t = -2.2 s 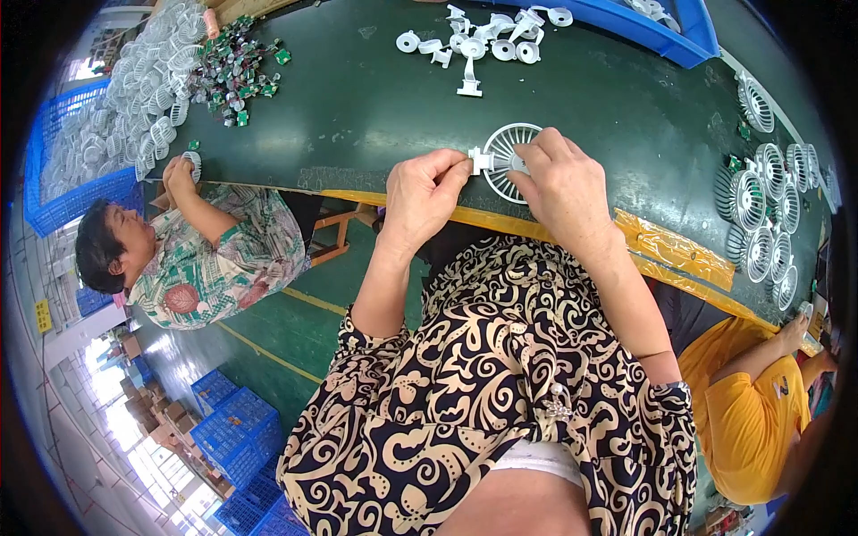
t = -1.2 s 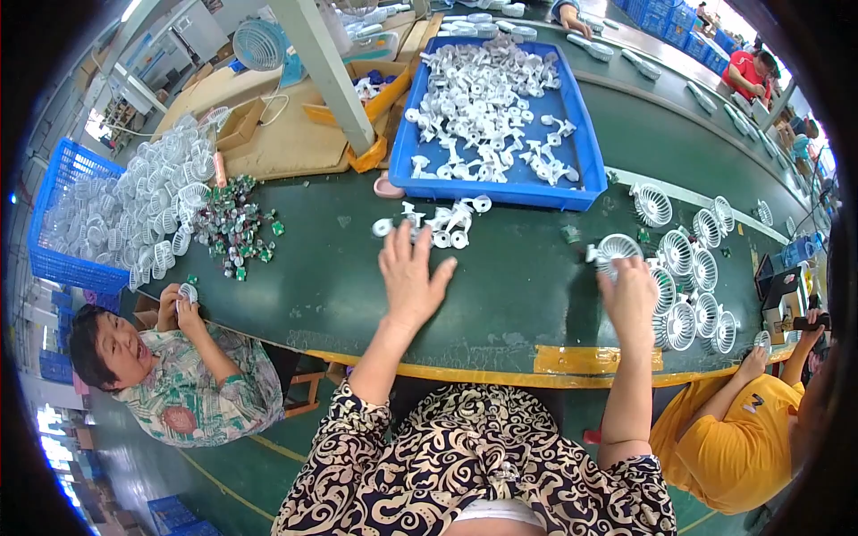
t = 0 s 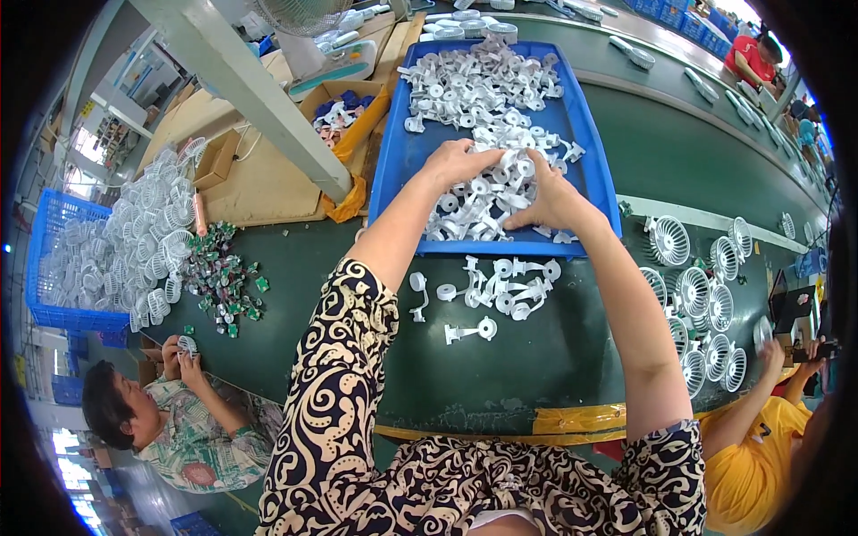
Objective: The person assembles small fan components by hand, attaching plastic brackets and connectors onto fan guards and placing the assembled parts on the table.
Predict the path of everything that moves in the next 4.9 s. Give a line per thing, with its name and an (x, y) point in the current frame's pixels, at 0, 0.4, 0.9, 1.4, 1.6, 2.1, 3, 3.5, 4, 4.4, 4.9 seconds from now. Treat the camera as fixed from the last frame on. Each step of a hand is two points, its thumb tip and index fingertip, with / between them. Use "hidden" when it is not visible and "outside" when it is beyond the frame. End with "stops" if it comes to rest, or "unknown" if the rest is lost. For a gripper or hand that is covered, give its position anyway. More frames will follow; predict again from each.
bunch of white plastic brackets: (493, 190) (493, 168) (486, 233) (490, 276) (478, 287) (486, 289) stops
white round fan guard: (186, 347) (186, 347) (186, 347) (186, 347) (186, 347) (265, 337) (403, 384) (451, 388) (465, 404) (464, 408) (461, 411)
white plastic bracket: hidden hidden hidden hidden hidden hidden (546, 356) (562, 361) (500, 390) (453, 402) (454, 401)
left hand: (501, 155)/(463, 147) (490, 131)/(490, 133) (491, 243)/(468, 210) (449, 290)/(404, 256) (444, 309)/(400, 275) (272, 354)/(249, 344) (448, 433)/(429, 391) (428, 417)/(409, 383) (422, 407)/(420, 398) (423, 406)/(425, 397) (436, 398)/(421, 384)
right hand: (504, 227)/(527, 151) (491, 199)/(512, 116) (497, 277)/(518, 203) (564, 292)/(557, 243) (542, 303)/(539, 246) (511, 359)/(518, 347) (554, 367)/(559, 358) (564, 375)/(576, 359) (502, 403)/(513, 385) (469, 410)/(471, 396) (466, 408)/(474, 403)

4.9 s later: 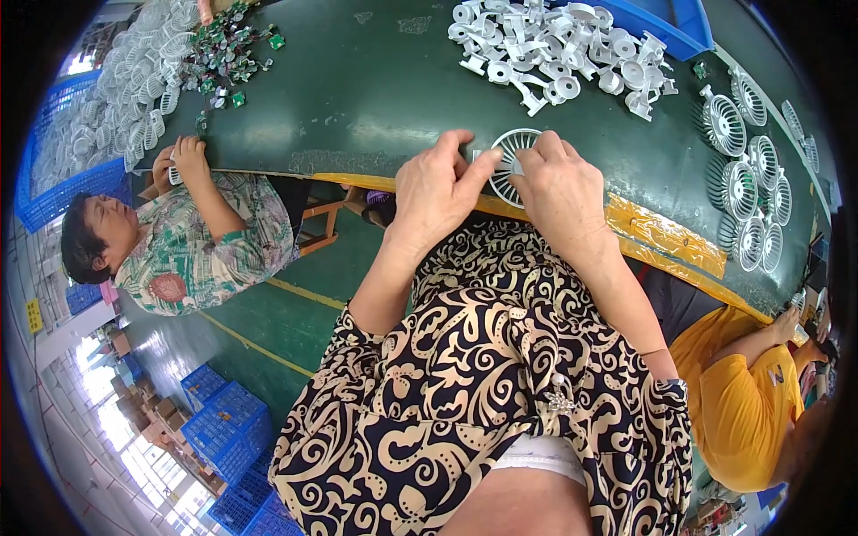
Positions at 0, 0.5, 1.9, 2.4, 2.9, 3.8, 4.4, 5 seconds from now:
white round fan guard: (523, 167) (556, 167) (746, 249) stops
white plastic bracket: (507, 166) (537, 162) hidden hidden hidden hidden hidden hidden
white plastic bracket: hidden hidden (622, 156) (672, 144) (714, 170) (668, 138) stops
small green circuit board: hidden hidden (685, 127) (705, 141) (727, 158) (761, 192) stops
left hand: (487, 155)/(466, 141) (503, 147)/(484, 124) (472, 139)/(475, 126) (468, 135)/(474, 126) (472, 137)/(475, 127) (458, 135)/(460, 124) stops
right hand: (520, 179)/(531, 173) (544, 204)/(565, 166) (623, 157)/(636, 134) (674, 150)/(706, 126) (723, 165)/(745, 158) (663, 137)/(691, 121) (662, 137)/(686, 123) (663, 138)/(685, 126)

